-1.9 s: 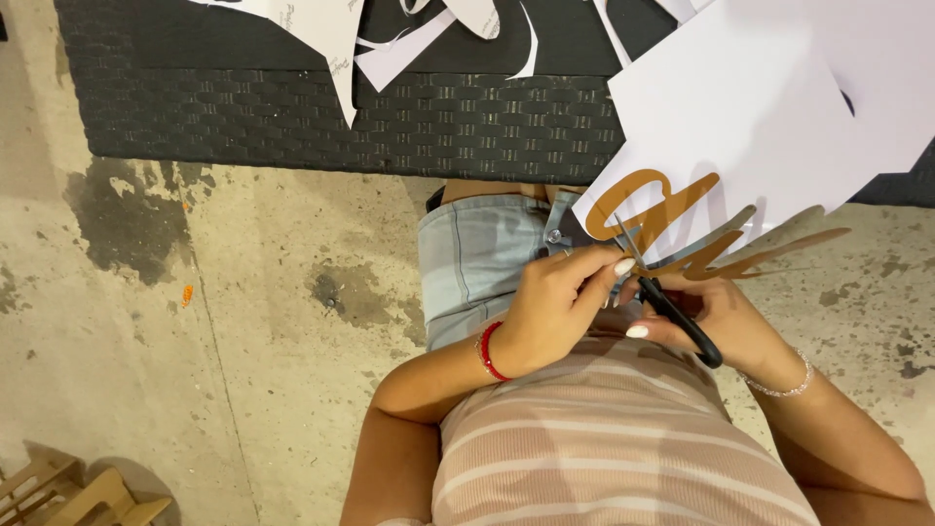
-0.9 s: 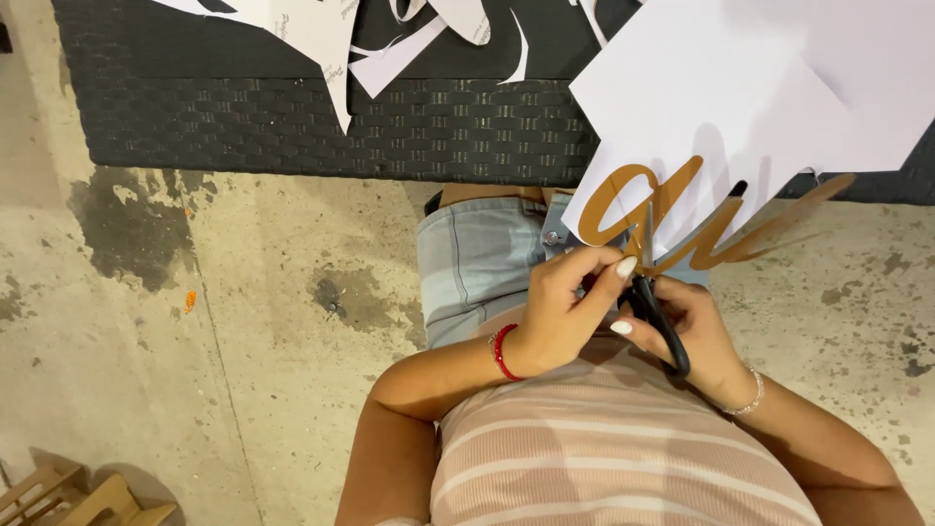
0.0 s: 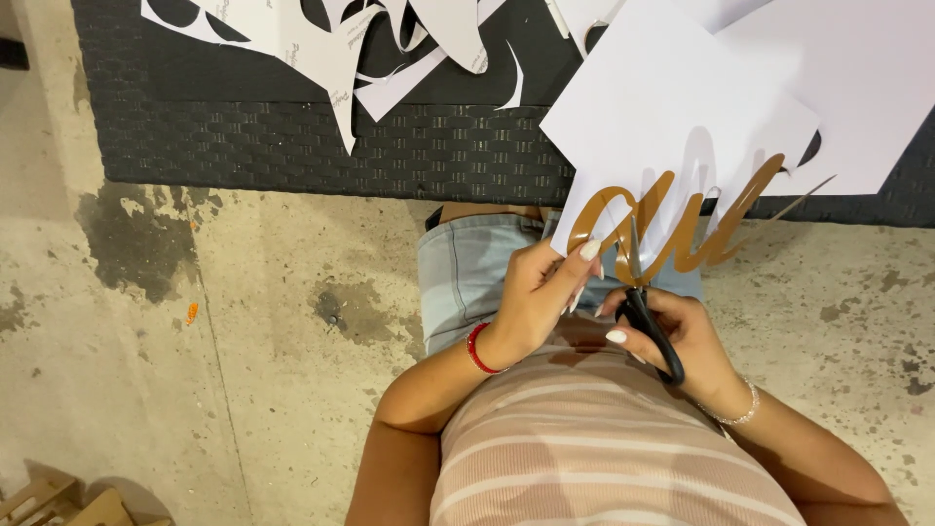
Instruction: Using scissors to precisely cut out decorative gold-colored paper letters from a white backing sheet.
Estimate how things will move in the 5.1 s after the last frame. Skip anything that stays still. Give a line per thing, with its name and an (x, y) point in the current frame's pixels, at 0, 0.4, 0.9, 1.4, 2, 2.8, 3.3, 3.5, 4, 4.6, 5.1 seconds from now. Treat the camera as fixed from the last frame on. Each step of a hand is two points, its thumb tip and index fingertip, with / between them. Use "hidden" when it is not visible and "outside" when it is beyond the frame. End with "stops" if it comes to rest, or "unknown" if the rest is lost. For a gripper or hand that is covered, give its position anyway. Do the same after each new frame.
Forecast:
black-handled scissors: (636, 300) (638, 297) (639, 290) (640, 282) (641, 281) (640, 284) (637, 291) (636, 296) (641, 294) (646, 293) (655, 216)
white sheet with gold letters: (673, 137) (647, 137) (639, 129) (631, 131) (632, 134) (627, 147) (622, 169) (628, 171) (628, 169) (630, 171) (621, 58)
left hand: (591, 245)/(597, 276) (590, 252)/(603, 274) (591, 253)/(606, 266) (596, 251)/(609, 268) (608, 228)/(602, 251) (605, 249)/(603, 262) (615, 256)/(604, 294) (617, 262)/(613, 297) (618, 267)/(614, 278) (626, 271)/(624, 261) (610, 189)/(610, 188)
right hand: (608, 333)/(606, 307) (611, 328)/(608, 305) (610, 323)/(611, 303) (604, 312)/(610, 290) (609, 313)/(612, 308) (606, 319)/(615, 300) (605, 318)/(615, 314) (607, 320)/(635, 329) (606, 317)/(616, 304) (612, 309)/(629, 316) (598, 242)/(628, 268)

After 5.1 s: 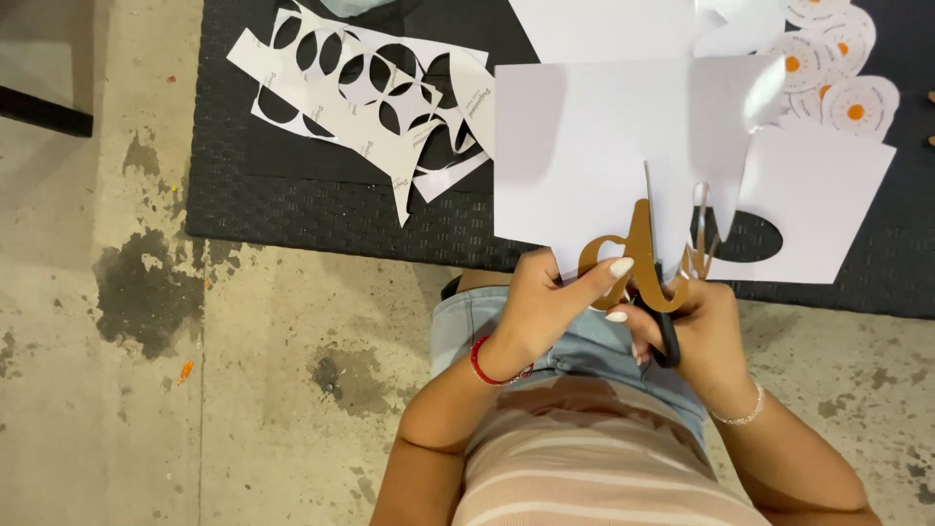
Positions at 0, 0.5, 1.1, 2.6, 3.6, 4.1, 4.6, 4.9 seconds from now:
black-handled scissors: (656, 292) (729, 358) (690, 155) (674, 162) (673, 159) (672, 159) (697, 157) (706, 158)
white sheet with gold letters: (625, 172) (601, 54) (591, 56) (595, 63) (591, 58) (592, 59) (623, 51) (640, 48)
left hand: (619, 268)/(618, 268) (566, 143)/(525, 168) (550, 155)/(523, 164) (559, 166)/(540, 178) (557, 162)/(526, 184) (560, 165)/(533, 181) (557, 164)/(534, 133) (549, 154)/(533, 118)
right hand: (610, 311)/(635, 335) (751, 367)/(689, 398) (675, 201)/(668, 210) (658, 211)/(660, 201) (655, 210)/(659, 198) (655, 211)/(663, 200) (681, 207)/(691, 197) (687, 211)/(697, 198)

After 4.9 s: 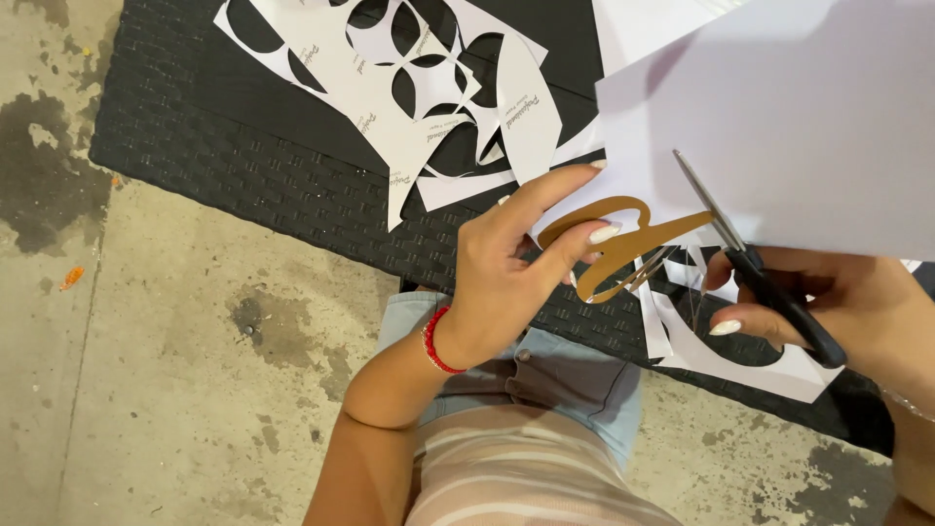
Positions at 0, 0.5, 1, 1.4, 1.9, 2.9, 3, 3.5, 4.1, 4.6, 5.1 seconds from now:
black-handled scissors: (745, 263) (752, 270) (751, 274) (753, 275) (758, 284) (765, 346) (813, 352) (775, 322) (737, 326) (846, 326) (793, 318)
white sheet with gold letters: (757, 153) (773, 190) (775, 260) (790, 280) (811, 293) (792, 245) (793, 247) (827, 293) (825, 250) (805, 268) (831, 303)
left hand: (597, 228)/(593, 181) (599, 217)/(629, 157) (608, 209)/(676, 161) (635, 216)/(708, 165) (628, 209)/(724, 183) (591, 196)/(675, 200) (592, 189)/(675, 218) (664, 203)/(780, 227) (668, 179)/(753, 194) (611, 189)/(737, 206) (660, 219)/(778, 250)
right hand: (709, 315)/(719, 299) (718, 332)/(725, 297) (741, 352)/(725, 260) (743, 362)/(727, 308) (692, 282)/(684, 248) (805, 424)/(722, 388) (866, 445)/(755, 392) (794, 395)/(714, 354) (728, 392)/(703, 353) (848, 406)/(816, 381) (773, 394)/(762, 368)

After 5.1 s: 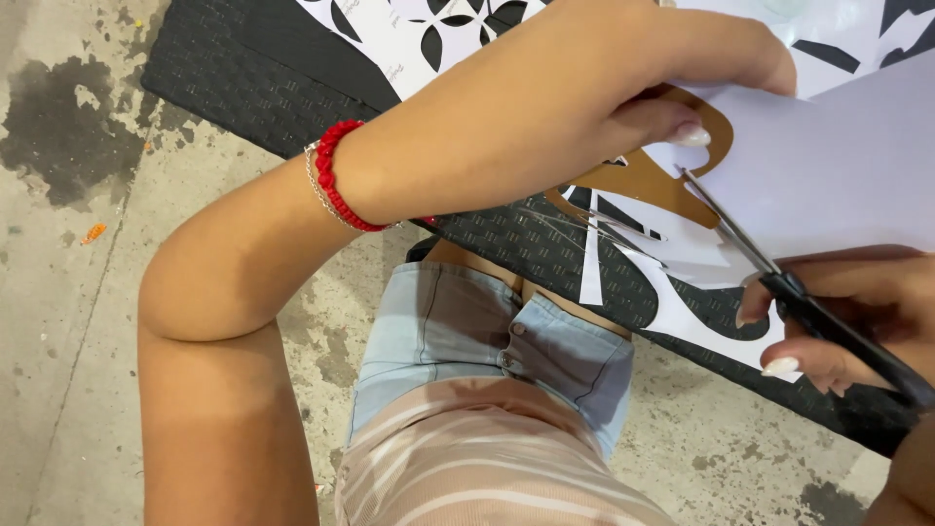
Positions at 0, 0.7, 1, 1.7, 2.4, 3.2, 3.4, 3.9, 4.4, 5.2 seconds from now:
black-handled scissors: (785, 286) (787, 283) (783, 277) (783, 280) (782, 275) (787, 270) (788, 275) (748, 276) (744, 279) (745, 291)
white sheet with gold letters: (801, 172) (793, 179) (783, 172) (787, 173) (786, 172) (794, 160) (797, 154) (767, 178) (760, 171) (771, 184)
left hand: (661, 110)/(758, 122) (656, 126)/(743, 145) (655, 122)/(747, 136) (661, 131)/(759, 138) (653, 121)/(762, 131) (687, 107)/(751, 66) (649, 167)/(665, 40) (650, 216)/(644, 118) (655, 202)/(640, 82) (675, 221)/(652, 58)
right hand: (760, 355)/(752, 336) (766, 354)/(749, 324) (755, 361)/(750, 314) (751, 361)/(745, 316) (746, 354)/(758, 318) (744, 339)/(765, 309) (752, 357)/(760, 313) (722, 351)/(710, 308) (718, 348)/(712, 313) (709, 353)/(709, 321)

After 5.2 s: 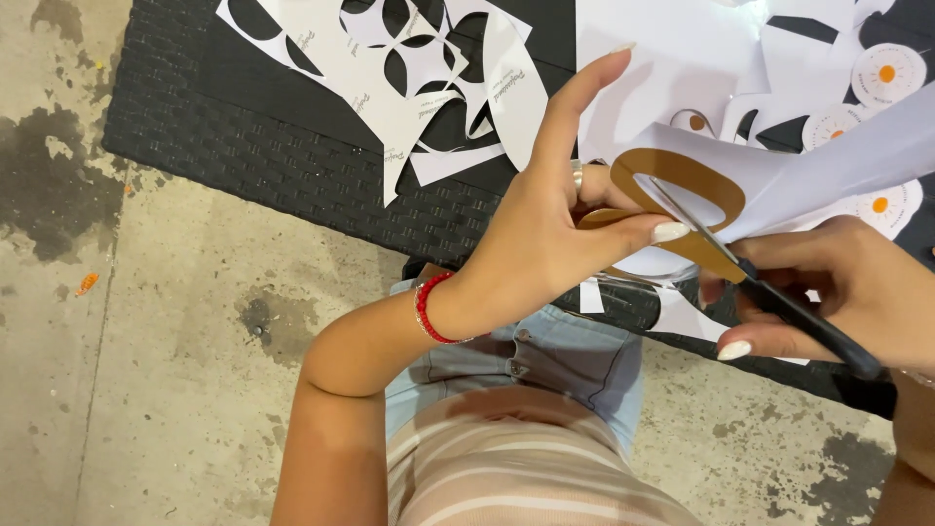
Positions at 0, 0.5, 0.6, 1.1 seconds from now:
black-handled scissors: (747, 278) (764, 342) (772, 365) (761, 496)
white sheet with gold letters: (763, 183) (835, 265) (853, 294) (833, 432)
left hand: (667, 229)/(622, 61) (720, 277)/(715, 105) (735, 302)/(739, 135) (751, 419)/(765, 276)
right hand: (717, 345)/(714, 312) (735, 418)/(727, 361) (736, 438)/(735, 391) outside/(721, 497)

